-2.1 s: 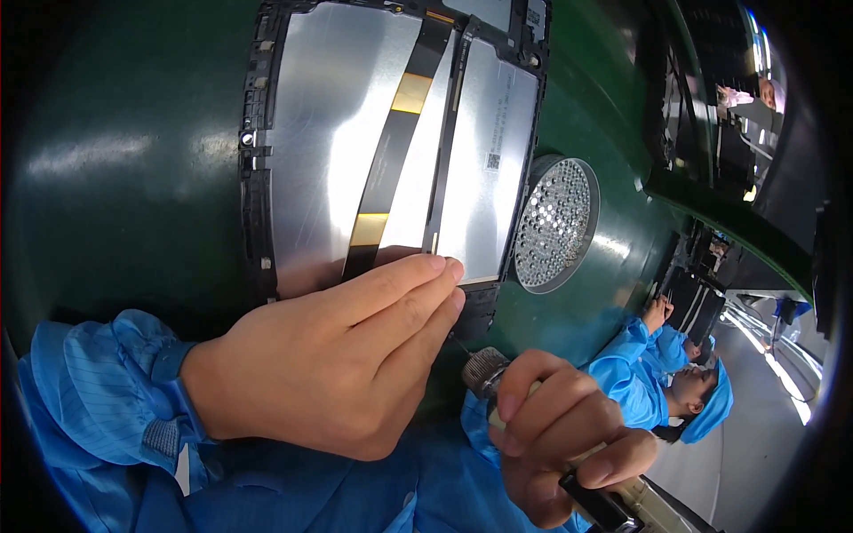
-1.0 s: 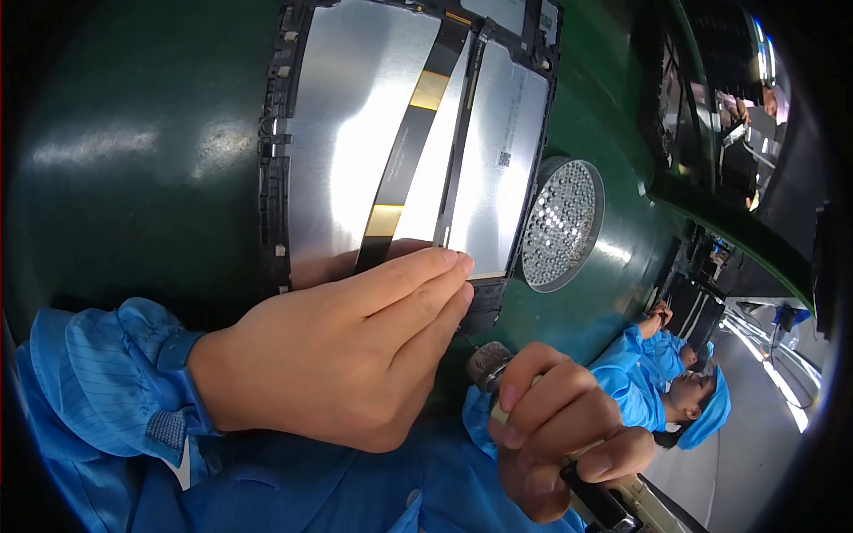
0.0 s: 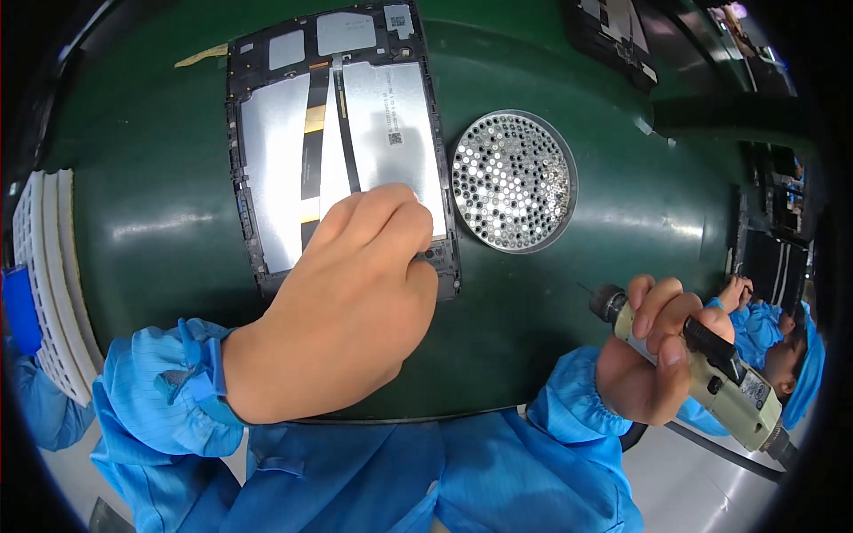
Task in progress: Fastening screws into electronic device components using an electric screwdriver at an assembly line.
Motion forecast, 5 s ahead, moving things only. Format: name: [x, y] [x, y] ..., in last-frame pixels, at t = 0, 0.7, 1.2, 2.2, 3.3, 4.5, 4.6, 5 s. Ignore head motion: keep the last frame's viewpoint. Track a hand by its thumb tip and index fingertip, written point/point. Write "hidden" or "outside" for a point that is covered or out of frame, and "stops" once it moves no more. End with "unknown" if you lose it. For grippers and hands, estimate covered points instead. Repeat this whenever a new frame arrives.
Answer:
electric screwdriver: [693, 370] [694, 359] [661, 292] [705, 343] [707, 353] [604, 484] [600, 516] [671, 427]
left hand: [396, 312]/[408, 296] [378, 325]/[386, 317] unknown
right hand: [671, 357]/[716, 308] [665, 335]/[705, 291] [649, 272]/[662, 245] [638, 305]/[682, 266] [656, 334]/[710, 281] [531, 511]/[614, 475] outside/[595, 521] [714, 488]/[734, 309]

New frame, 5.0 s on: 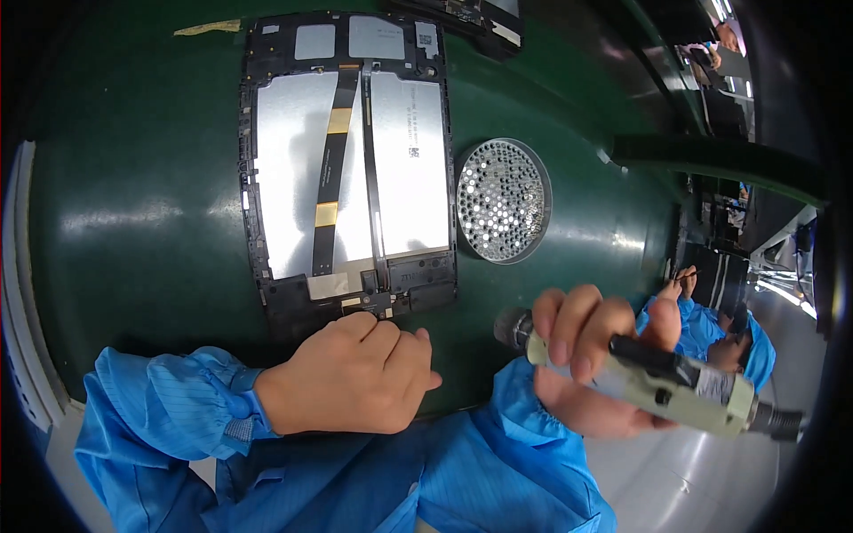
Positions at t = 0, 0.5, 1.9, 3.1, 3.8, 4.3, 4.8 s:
electric screwdriver: [646, 380] [633, 376] [641, 366] [653, 370] [661, 350] [660, 342] [662, 342]
left hand: [417, 362]/[412, 344] [390, 335]/[409, 310] [418, 308]/[428, 278] [383, 313]/[397, 302] [401, 318]/[410, 307] [408, 313]/[414, 305] [390, 324]/[400, 309]
right hand: [689, 427]/[685, 288] [681, 413]/[627, 331] [675, 414]/[635, 299] [686, 423]/[676, 320] [696, 403]/[682, 298] [695, 393]/[679, 283] [653, 374]/[660, 252]

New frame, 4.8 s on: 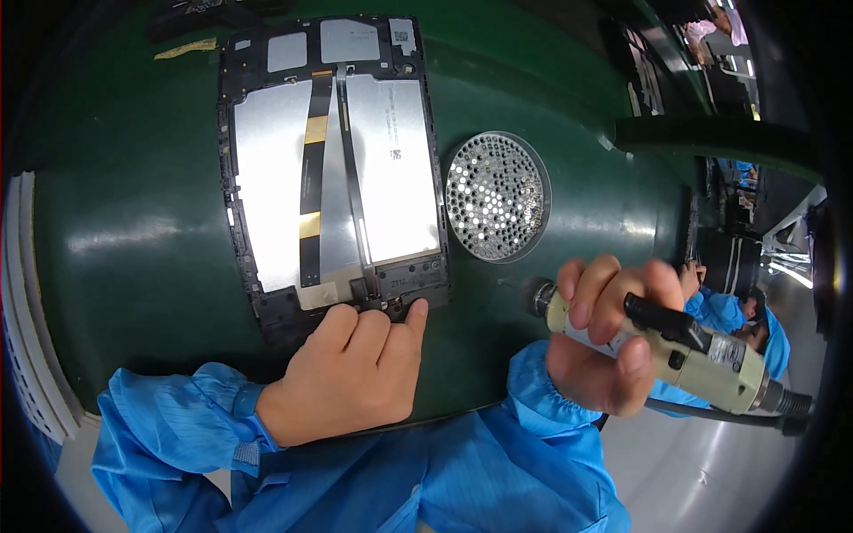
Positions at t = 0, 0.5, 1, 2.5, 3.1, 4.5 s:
electric screwdriver: [669, 346] [609, 375] [592, 358] [571, 432] [599, 469] [575, 406]
left hand: [390, 330]/[398, 315] [392, 330]/[416, 309] [400, 328]/[417, 307] [390, 337]/[405, 304] [407, 363]/[412, 346] [367, 333]/[383, 312]
right hand: [659, 381]/[666, 247] [564, 401]/[602, 326] [547, 380]/[577, 318] [509, 437]/[552, 403] [574, 505]/[622, 467] [522, 416]/[554, 349]

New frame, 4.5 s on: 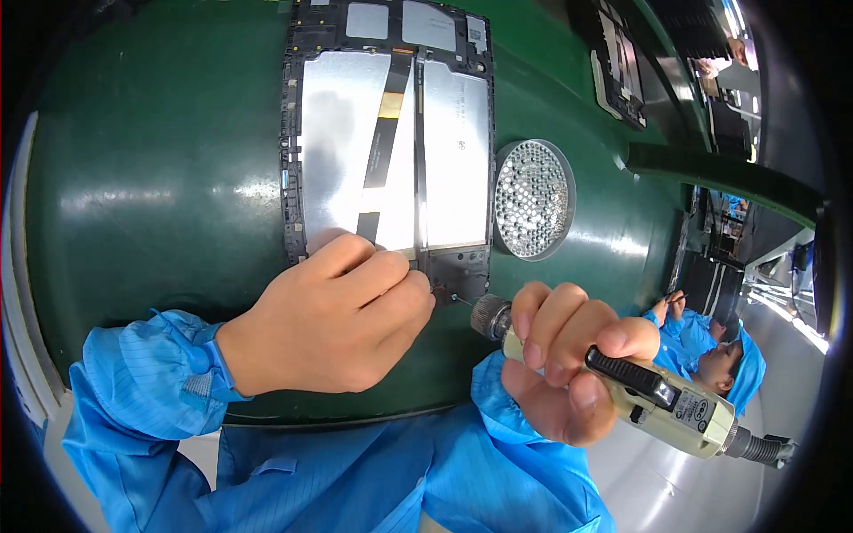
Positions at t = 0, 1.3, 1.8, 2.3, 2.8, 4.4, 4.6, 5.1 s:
electric screwdriver: [633, 386] [612, 401] [628, 392] [673, 348] [673, 344] [657, 328] [656, 316] [643, 306]
open tablet assembly with ribbon cables: [389, 147] [390, 144] [392, 145] [405, 149] [435, 150] outside hidden hidden
left hand: [398, 321]/[419, 301] [394, 326]/[411, 303] [406, 317]/[426, 290] [420, 303]/[425, 284] [411, 291]/[430, 280] [184, 45]/[200, 4] unknown
right hand: [583, 399]/[622, 338] [549, 401]/[585, 344] [547, 396]/[584, 342] [638, 337]/[665, 296] [640, 334]/[661, 291] [630, 313]/[643, 280] [633, 298]/[646, 266] [630, 289]/[644, 267]

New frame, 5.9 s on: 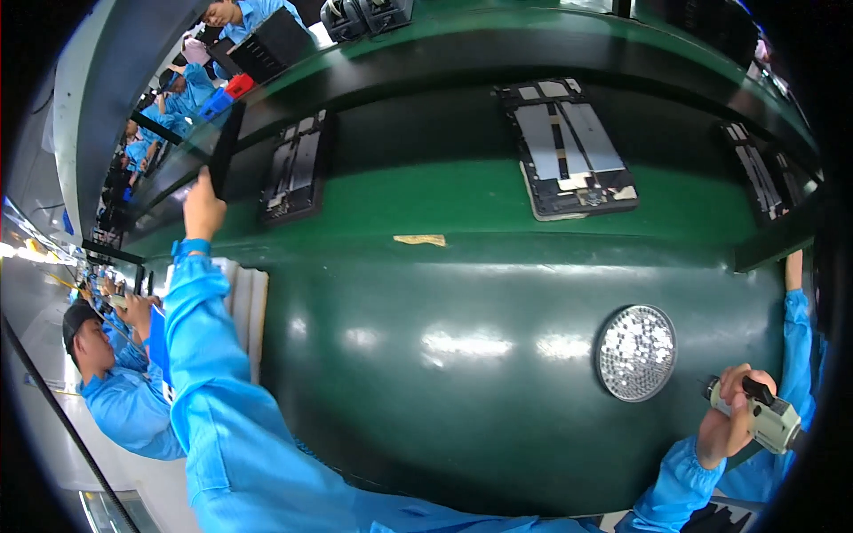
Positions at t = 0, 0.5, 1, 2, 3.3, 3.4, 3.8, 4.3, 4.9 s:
electric screwdriver: [757, 410] [761, 434] [741, 432] [747, 399] [720, 410] [721, 413] [645, 478] [631, 476] [723, 431]
open tablet assembly with ribbon cables: [225, 147] [435, 342] [478, 366] [508, 361] [515, 344] stops
left hand: [210, 198]/[203, 166] [412, 442]/[418, 413] [422, 410]/[420, 376] [527, 468]/[535, 458] [542, 454]/[563, 445] [543, 452]/[563, 441] [554, 454]/[564, 439] [554, 456]/[564, 440] [545, 453]/[565, 444]
right hand: [738, 399]/[755, 368] [740, 425]/[759, 392] [724, 419]/[742, 388] [725, 384]/[737, 351] [691, 405]/[711, 372] [695, 411]/[719, 373] [612, 495]/[640, 467] [593, 491]/[623, 466] [702, 430]/[730, 391]

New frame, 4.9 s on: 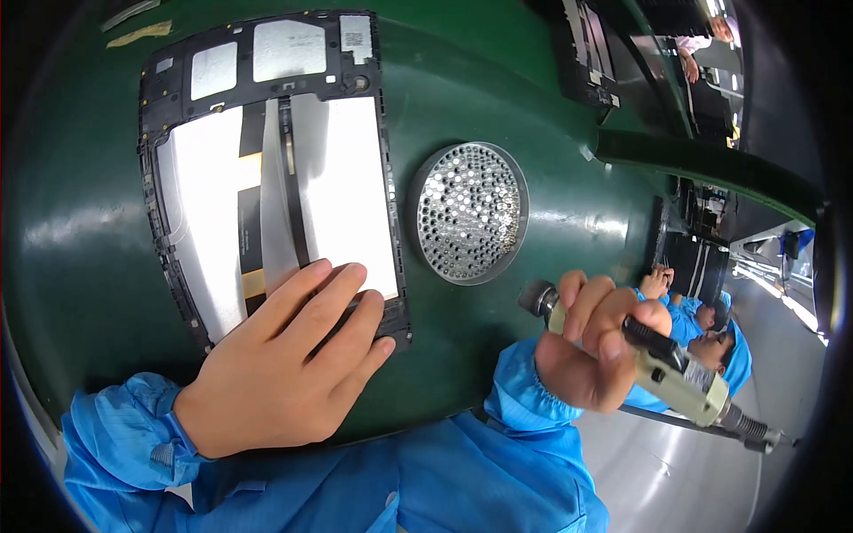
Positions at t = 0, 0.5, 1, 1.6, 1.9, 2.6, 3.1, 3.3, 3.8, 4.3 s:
electric screwdriver: [650, 362] [641, 325] [628, 324] [495, 472] [452, 476] [552, 483] [647, 398] [646, 364] [644, 336] [636, 317]
open tablet assembly with ribbon cables: [271, 187] [271, 187] [271, 187] [272, 202] [271, 203] [271, 200] [271, 200] [275, 193] outside outside
left hand: [349, 360]/[378, 345] [355, 355]/[394, 344] [342, 374]/[359, 355] [339, 377]/[347, 359] [344, 374]/[349, 355] [341, 369]/[342, 354] [336, 373]/[337, 362] [318, 365]/[340, 345] [149, 7]/outside unknown
right hand: [613, 351]/[657, 309] [593, 312]/[629, 268] [588, 307]/[620, 265] outside/[494, 501] outside/[450, 502] [465, 472]/[536, 453] [609, 381]/[655, 342] [611, 347]/[643, 313] [603, 310]/[633, 280] [605, 291]/[625, 266]

